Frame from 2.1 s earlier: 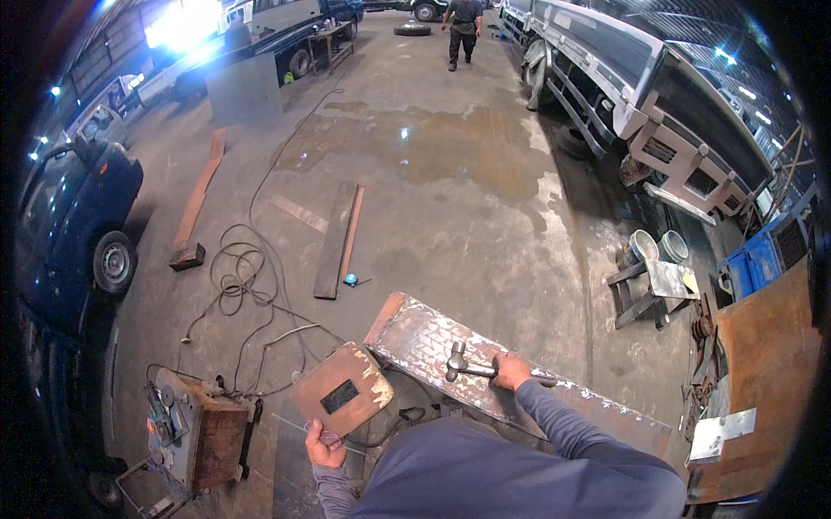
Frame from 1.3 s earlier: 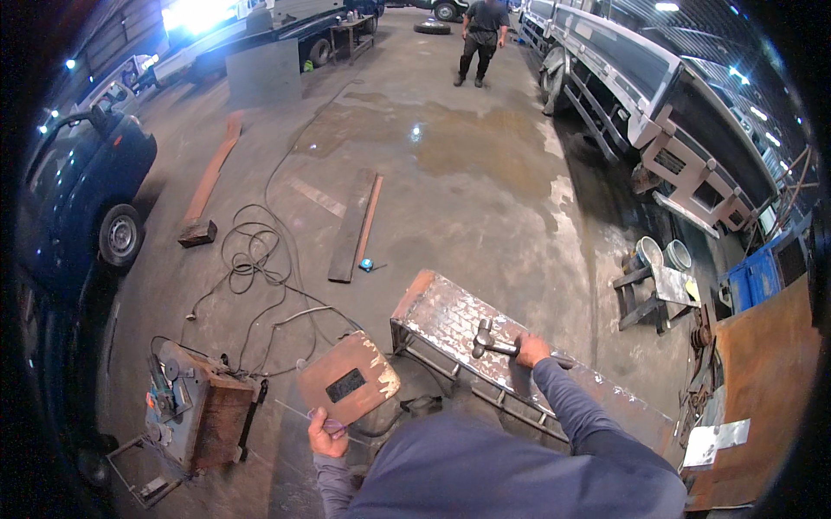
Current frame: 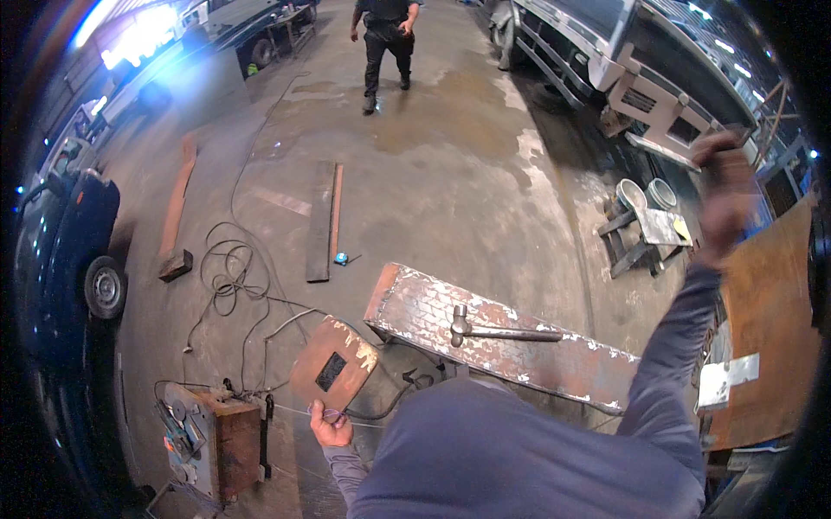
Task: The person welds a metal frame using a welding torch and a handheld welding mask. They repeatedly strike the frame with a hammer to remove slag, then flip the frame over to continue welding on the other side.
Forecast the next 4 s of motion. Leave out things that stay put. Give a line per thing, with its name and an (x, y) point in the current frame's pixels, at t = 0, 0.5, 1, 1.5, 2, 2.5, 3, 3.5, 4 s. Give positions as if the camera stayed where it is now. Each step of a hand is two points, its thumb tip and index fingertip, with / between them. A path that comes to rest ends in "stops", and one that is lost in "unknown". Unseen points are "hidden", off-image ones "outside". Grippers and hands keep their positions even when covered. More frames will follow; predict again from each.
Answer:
left hand: (316, 402)/(316, 403) (322, 408)/(322, 406) (328, 400)/(327, 402) (331, 400)/(332, 396) (329, 404)/(328, 402) stops
right hand: (724, 158)/(717, 144) (502, 336)/(501, 321) stops

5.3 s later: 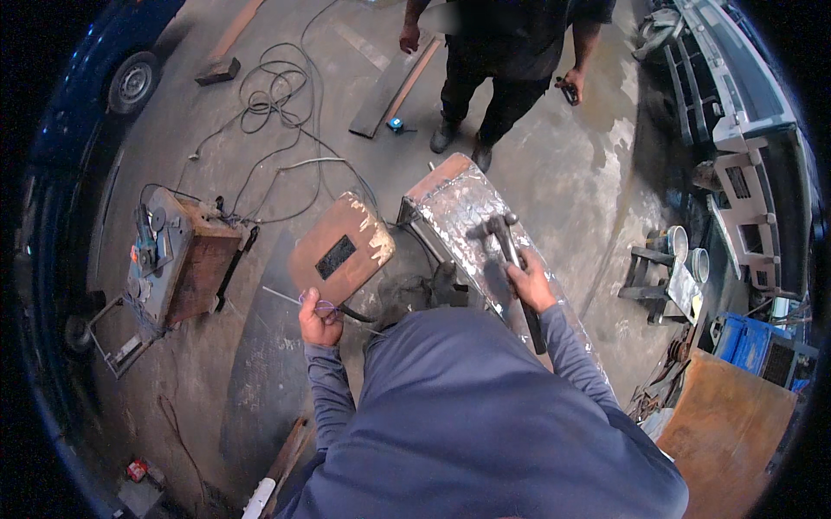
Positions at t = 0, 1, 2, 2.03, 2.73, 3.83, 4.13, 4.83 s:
wooden handheld welding mask: (340, 252) (345, 261) (385, 238) (391, 238) (505, 269) (330, 181) (345, 170) (360, 176)
ball-peen hammer: (517, 270) (481, 188) (519, 276) (520, 274) hidden (480, 278) stops
welding torch (electrode holder): hidden hidden (316, 194) (319, 192) (450, 167) (492, 231) stops
thin welding rod: (316, 308) (321, 316) (331, 278) (331, 277) hidden (297, 261) (312, 252) (320, 247)
left hand: (313, 290)/(315, 287) (317, 302)/(320, 294) (346, 273)/(347, 259) (351, 272)/(350, 255) (452, 267)/(460, 231) (292, 241)/(292, 227) (305, 229)/(312, 220) (329, 224)/(312, 207)
right hand: (510, 268)/(514, 255) (483, 194)/(487, 173) (520, 275)/(525, 261) (516, 268)/(520, 255) (474, 199)/(454, 188) (504, 242)/(497, 240) stops

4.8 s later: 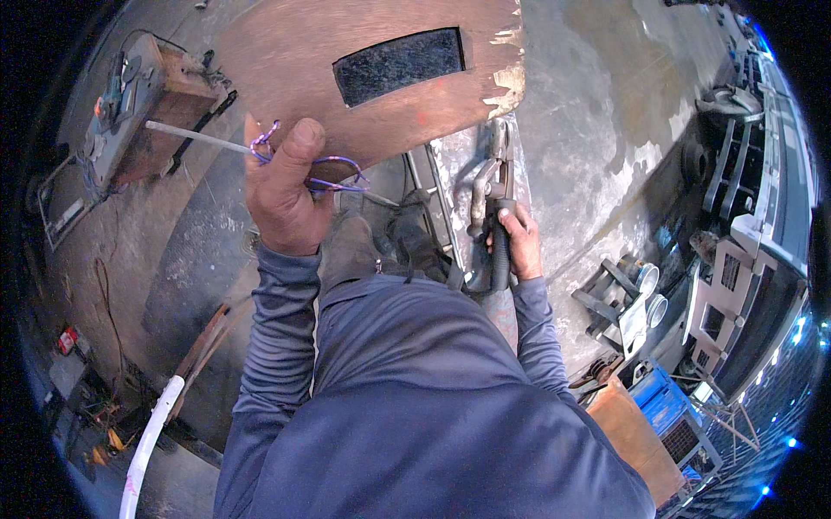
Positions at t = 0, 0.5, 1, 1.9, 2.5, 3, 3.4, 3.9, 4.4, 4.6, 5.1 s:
wooden handheld welding mask: (383, 67) (469, 115) (488, 136) (382, 65) (385, 66) (486, 129) (491, 133) (383, 164) (386, 229) (372, 228) (346, 180)
ball-peen hammer: (479, 263) (479, 263) (479, 263) (479, 263) (479, 263) (479, 263) (479, 263) (479, 263) (479, 263) (479, 263) (502, 260)
welding torch (electrode holder): (497, 197) (496, 232) (498, 244) (495, 197) (495, 196) (498, 242) (498, 245) (475, 245) (330, 100) (323, 113) (304, 114)
thin welding rod: (279, 156) (305, 167) (331, 172) (280, 159) (282, 160) (323, 173) (331, 174) (270, 168) (303, 211) (297, 210) (283, 208)
left hand: (304, 126)/(291, 89) (382, 173)/(362, 113) (405, 181)/(398, 124) (324, 137)/(319, 108) (325, 142)/(315, 107) (397, 184)/(383, 122) (409, 184)/(401, 128) (293, 172)/(310, 140) (318, 217)/(342, 195) (308, 223)/(327, 199) (291, 192)/(312, 178)
right hand: (505, 212)/(498, 209) (504, 214)/(497, 210) (501, 218)/(497, 216) (503, 214)/(496, 210) (502, 213)/(494, 209) (502, 215)/(495, 213) (497, 225)/(494, 218) (479, 191)/(473, 182) (335, 132)/(337, 127) (351, 156)/(348, 147) (496, 270)/(515, 256)

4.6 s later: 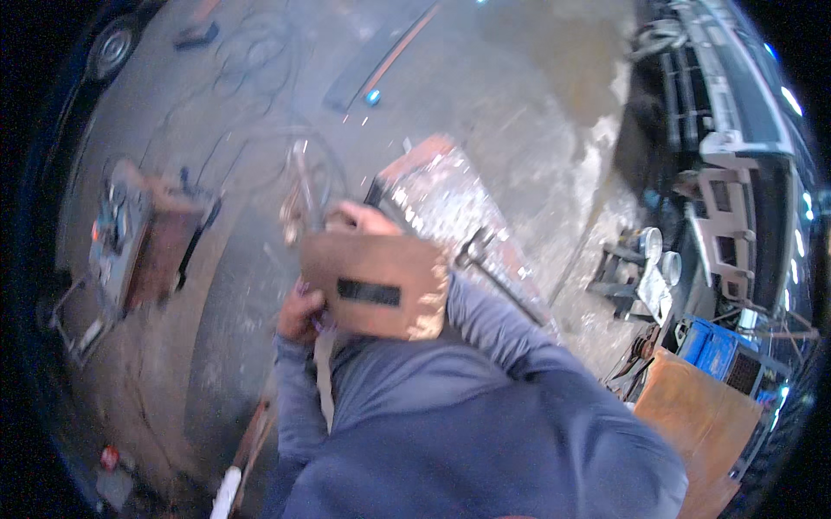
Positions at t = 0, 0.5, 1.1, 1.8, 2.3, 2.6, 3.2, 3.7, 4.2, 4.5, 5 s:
wooden handheld welding mask: (374, 284) (342, 252) (347, 242) (346, 242) (341, 246) (341, 243) (338, 246) (336, 252) (340, 254) (341, 256) (351, 245)
ball-peen hammer: (496, 275) (499, 280) (501, 276) (505, 277) (501, 260) (495, 265) (498, 244) (486, 170) (498, 228) (497, 267) (497, 257)
welding torch (electrode holder): (306, 201) (292, 205) (295, 200) (291, 203) (287, 210) (286, 208) (282, 216) (279, 223) (280, 219) (281, 212) (291, 194)
thin welding rod: (308, 285) (296, 288) (300, 284) (298, 286) (300, 294) (298, 291) (295, 296) (295, 304) (296, 303) (292, 297) (298, 285)
left hand: (320, 293)/(330, 271) (299, 273)/(313, 258) (303, 270)/(314, 253) (302, 273)/(318, 258) (301, 280)/(311, 259) (299, 277)/(310, 258) (297, 279)/(309, 268) (298, 291)/(307, 274) (299, 292)/(305, 274) (301, 293)/(303, 273) (305, 275)/(315, 252)
right hand: (339, 230)/(335, 223) (497, 291)/(510, 273) (496, 285)/(505, 267) (491, 274)/(495, 263) (486, 256)/(488, 247) (482, 263)/(485, 256) (487, 234)/(492, 222) (484, 177)/(491, 160) (495, 220)/(493, 215) (491, 265)/(494, 257) (494, 265)/(502, 250)

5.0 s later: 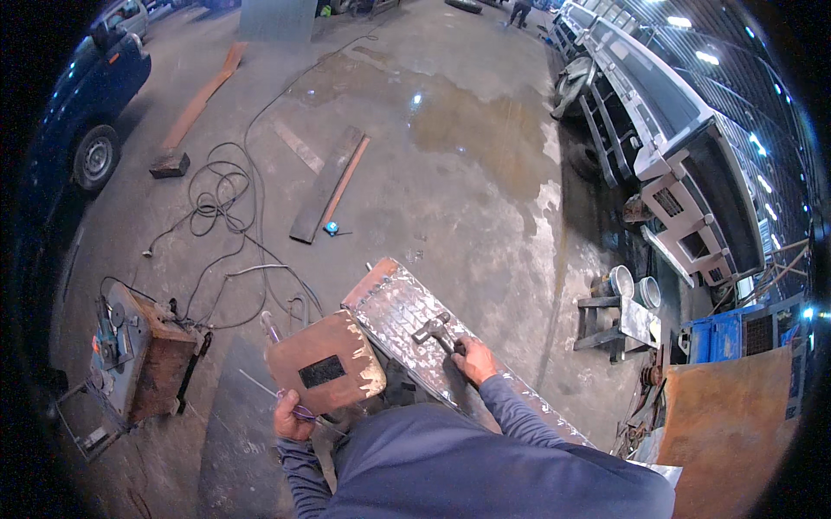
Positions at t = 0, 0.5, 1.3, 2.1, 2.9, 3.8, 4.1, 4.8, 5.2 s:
wooden handheld welding mask: (326, 365) (316, 373) (307, 368) (312, 364) (328, 359) (324, 373) (343, 364) (404, 376) (428, 383)
ball-peen hammer: (453, 349) (453, 350) (465, 369) stops
welding torch (electrode holder): (270, 328) (262, 341) (257, 333) (264, 329) (273, 310) (269, 328) (288, 318) (327, 288) (445, 243)
thin welding rod: (288, 402) (278, 410) (268, 403) (275, 402) (283, 393) (285, 410) (298, 401) (340, 393) (284, 396)
left hand: (293, 393)/(298, 375) (282, 400)/(289, 383) (274, 394)/(282, 380) (279, 392)/(284, 374) (286, 383)/(297, 364) (296, 393)/(307, 378) (298, 397)/(302, 376) (349, 387)/(353, 346) (361, 391)/(369, 355)
right hand: (456, 357)/(460, 342) (460, 362)/(464, 345) (595, 266)/(543, 228) unknown

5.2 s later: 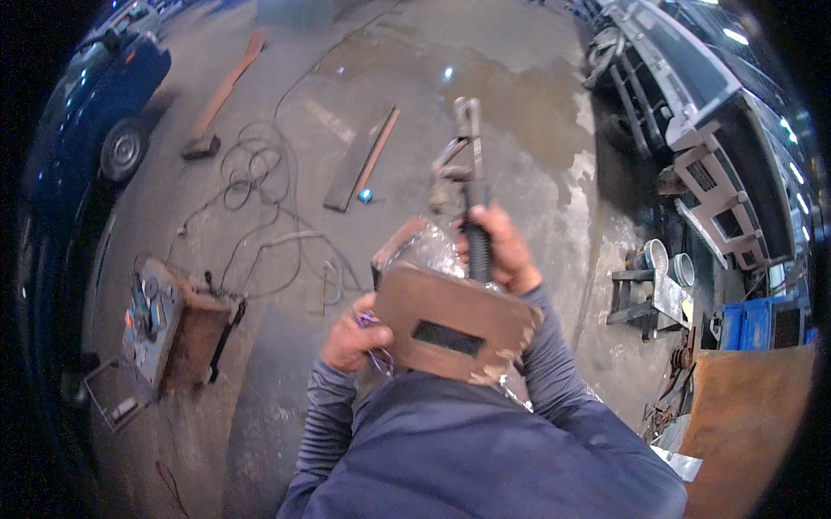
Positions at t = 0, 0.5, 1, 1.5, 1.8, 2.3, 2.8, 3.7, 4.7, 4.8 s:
wooden handheld welding mask: (452, 328) (282, 280) (309, 256) (313, 239) (304, 237) (302, 235) (297, 231) (314, 226) (359, 226) (379, 228)
welding torch (electrode holder): (470, 188) (478, 264) (466, 275) (464, 270) (460, 269) (462, 269) (461, 270) (459, 271) (465, 282) (474, 295)
thin welding rod: (308, 342) (248, 342) (283, 324) (289, 306) (283, 308) (286, 307) (285, 306) (290, 297) (308, 289) (318, 287)
left hand: (384, 332)/(394, 299) (247, 330)/(249, 312) (265, 309)/(273, 292) (270, 291)/(277, 275) (261, 291)/(268, 275) (263, 291)/(266, 274) (262, 287)/(264, 271) (280, 282)/(286, 273) (329, 272)/(315, 258) (346, 270)/(335, 252)
right hand: (476, 211)/(469, 215) (488, 276)/(487, 273) (478, 273)/(472, 283) (471, 278)/(465, 275) (470, 277)/(464, 276) stops

